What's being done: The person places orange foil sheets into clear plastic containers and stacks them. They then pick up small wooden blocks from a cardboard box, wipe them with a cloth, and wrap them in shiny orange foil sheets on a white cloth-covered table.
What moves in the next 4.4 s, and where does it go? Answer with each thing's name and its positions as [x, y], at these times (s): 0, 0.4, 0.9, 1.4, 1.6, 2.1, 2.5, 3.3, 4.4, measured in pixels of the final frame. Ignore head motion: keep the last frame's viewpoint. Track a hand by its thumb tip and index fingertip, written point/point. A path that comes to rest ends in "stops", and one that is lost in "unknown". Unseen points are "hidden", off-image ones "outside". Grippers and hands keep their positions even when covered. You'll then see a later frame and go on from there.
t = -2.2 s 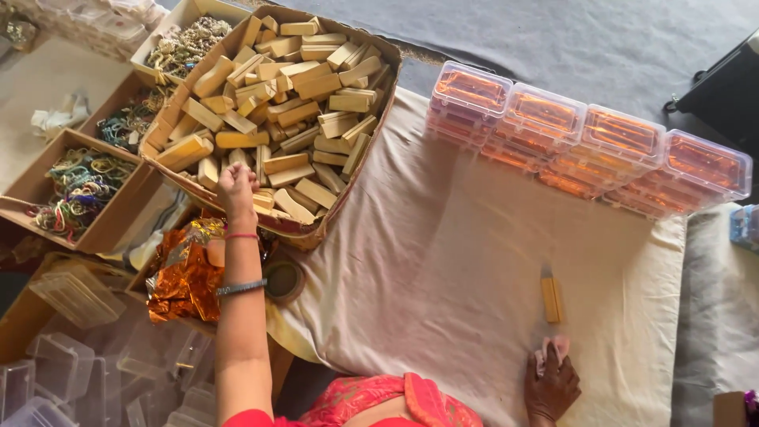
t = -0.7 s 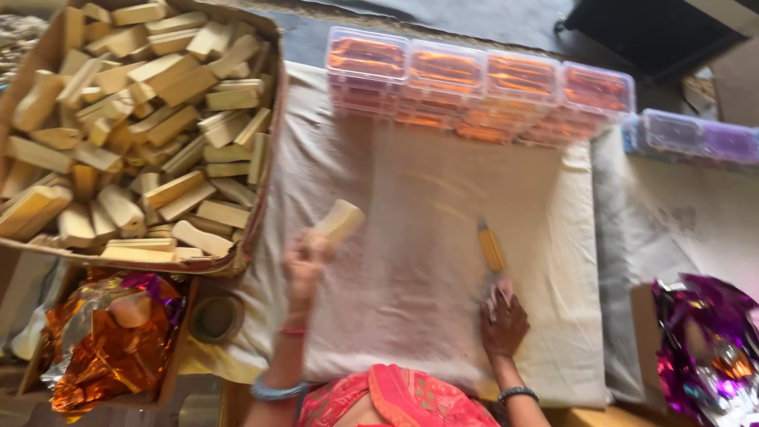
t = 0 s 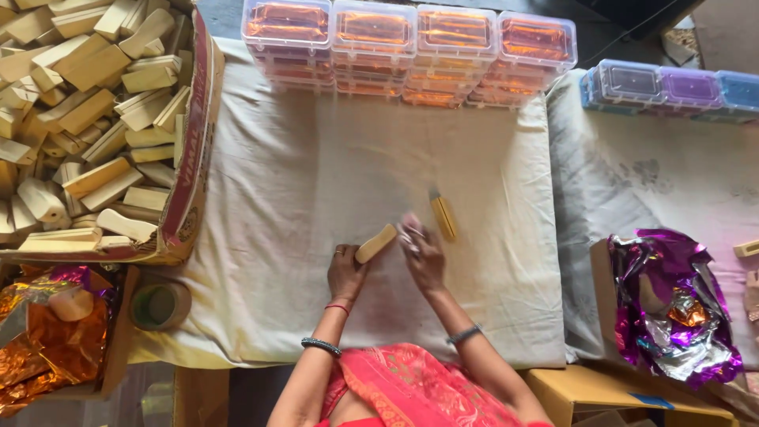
curved wooden block: [376, 243] [378, 242] [379, 240] [377, 244] [377, 245] [374, 241] [377, 237] [369, 245] [374, 264]
pale pink wiping cloth: [410, 231] [371, 240] [363, 252] [391, 224] [381, 232] [393, 219] [361, 248] [397, 249] [395, 262]
left hand: [366, 262]/[360, 248] [365, 263]/[358, 254] [361, 260]/[360, 253] [375, 254]/[370, 243] [376, 262]/[372, 246] [371, 257]/[370, 257] [356, 250]/[367, 252] [367, 247]/[359, 241] [365, 257]/[375, 246]
right hand: [403, 240]/[406, 225] [377, 259]/[369, 234] [370, 264]/[366, 244] [389, 234]/[388, 217] [379, 245]/[375, 230] [386, 224]/[385, 212] [365, 262]/[363, 240] [395, 249]/[399, 236] [386, 270]/[390, 258]

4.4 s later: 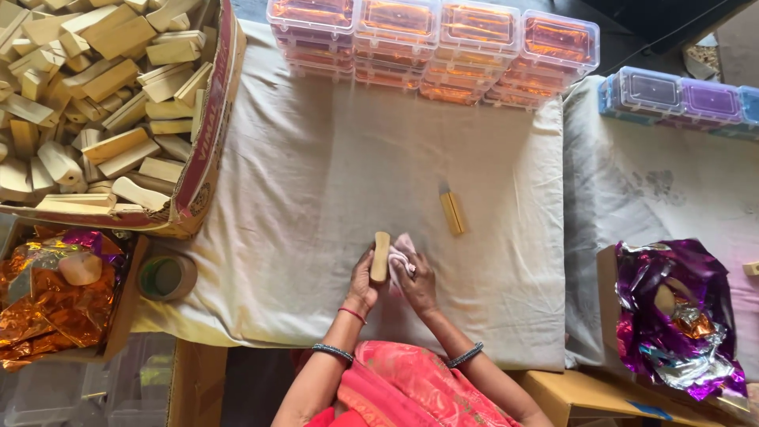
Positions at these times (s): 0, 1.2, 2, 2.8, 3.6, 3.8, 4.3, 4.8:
curved wooden block: [379, 256] [396, 237] [395, 236] [388, 235] [392, 241] [385, 232] [389, 249] [402, 233]
pale pink wiping cloth: [402, 255] [379, 245] [425, 235] [414, 253] [402, 228] [399, 230] [408, 220] [417, 226]
left hand: [371, 249]/[381, 238] [377, 252]/[378, 246] [395, 246]/[382, 226] [388, 238]/[379, 223] [405, 242]/[402, 251] [386, 223]/[400, 232] [386, 226]/[398, 243] [398, 240]/[408, 248]
right hand: [392, 262]/[397, 250] [379, 258]/[378, 237] [424, 223]/[425, 213] [411, 240]/[409, 231] [400, 214]/[395, 212] [392, 229]/[394, 214] [394, 228]/[409, 205] [420, 209]/[415, 205]

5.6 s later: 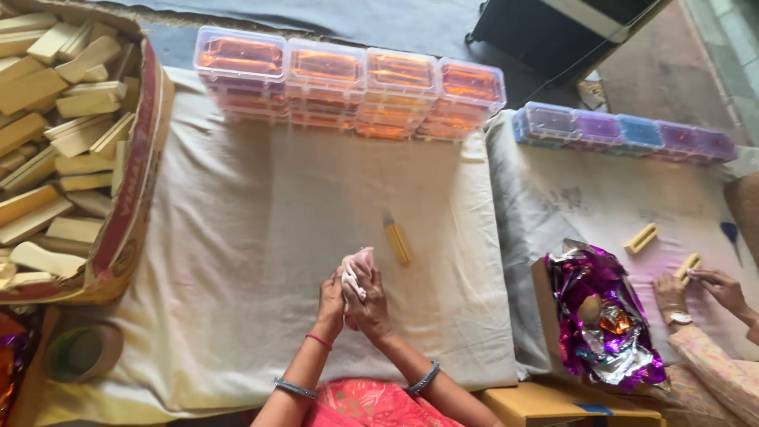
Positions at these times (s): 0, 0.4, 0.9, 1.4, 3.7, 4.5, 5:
curved wooden block: hidden hidden [369, 259] [399, 232] stops
pale pink wiping cloth: [357, 270] [363, 265] [443, 283] [447, 288] [457, 279] [442, 269] [442, 269]
left hand: [342, 267]/[354, 262] [343, 262]/[359, 261] [372, 263]/[364, 245] [367, 285]/[365, 268] outside unknown
right hand: [347, 284]/[352, 262] [348, 275]/[360, 251] [435, 288]/[442, 272] [437, 294]/[445, 277] [430, 301]/[449, 289] [500, 235]/[525, 238] [429, 272]/[453, 256]

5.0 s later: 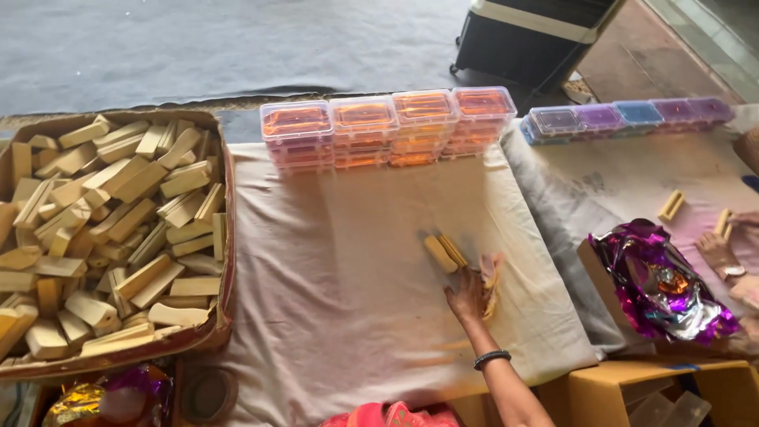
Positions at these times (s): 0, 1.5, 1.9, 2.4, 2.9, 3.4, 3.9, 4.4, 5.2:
orange and silver foil sheet: hidden outside [220, 371] [294, 328] [304, 316] [341, 282] [359, 291] [360, 283] [365, 293]
right hand: [447, 286]/[464, 266] outside [264, 342]/[261, 343] [336, 314]/[331, 314] [346, 310]/[342, 309] [375, 304]/[372, 303] [388, 316]/[386, 313] [379, 297]/[372, 283] [403, 309]/[403, 292]

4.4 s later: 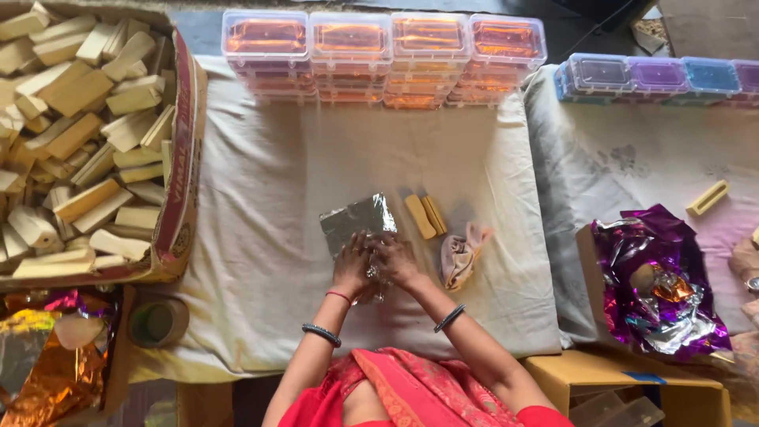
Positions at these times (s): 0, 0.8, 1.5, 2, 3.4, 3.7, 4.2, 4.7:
curved wooden block: [419, 217] [419, 217] [395, 216] [361, 224] [363, 230] [363, 230] [356, 229] hidden
orange and silver foil sheet: [361, 237] [364, 248] [362, 245] [362, 245] [361, 249] [357, 255] [355, 259] [359, 261]
left hand: [379, 280]/[371, 243] [383, 268]/[373, 242] [394, 273]/[375, 241] [390, 277]/[374, 242] [390, 280]/[373, 245] [389, 281]/[373, 245] [373, 262]/[362, 240] [347, 221]/[358, 210]
right hand: [377, 257]/[372, 241] [400, 273]/[403, 256] [403, 229]/[406, 213] [378, 234]/[371, 216] [372, 214]/[372, 197] [370, 220]/[370, 213] [372, 239]/[368, 220] [377, 238]/[370, 222]

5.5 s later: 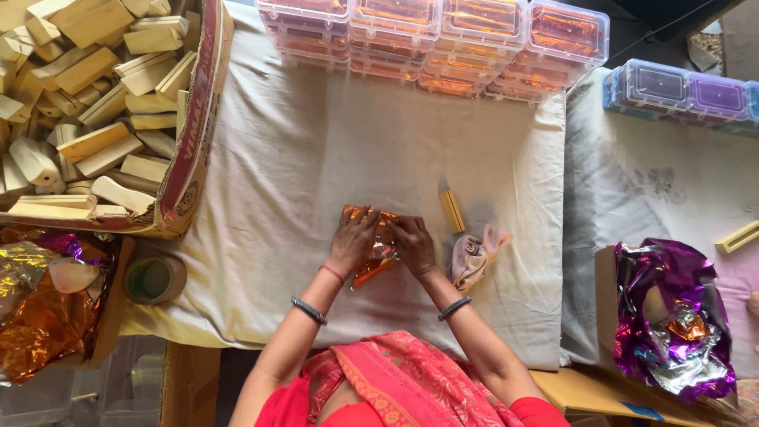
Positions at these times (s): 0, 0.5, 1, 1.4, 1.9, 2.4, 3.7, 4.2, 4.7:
left hand: [372, 237]/[379, 215] [373, 252]/[378, 225] [359, 249]/[379, 226] [357, 251]/[379, 226] [398, 299]/[403, 273] [386, 239]/[378, 225] [389, 253]/[376, 228] stops
right hand: [395, 238]/[389, 222] [419, 220]/[420, 213] [423, 231]/[420, 223] [393, 228]/[394, 213] [390, 231]/[396, 216] [393, 230]/[398, 215] [411, 237]/[411, 220] [394, 226]/[397, 211] [389, 211]/[387, 199]

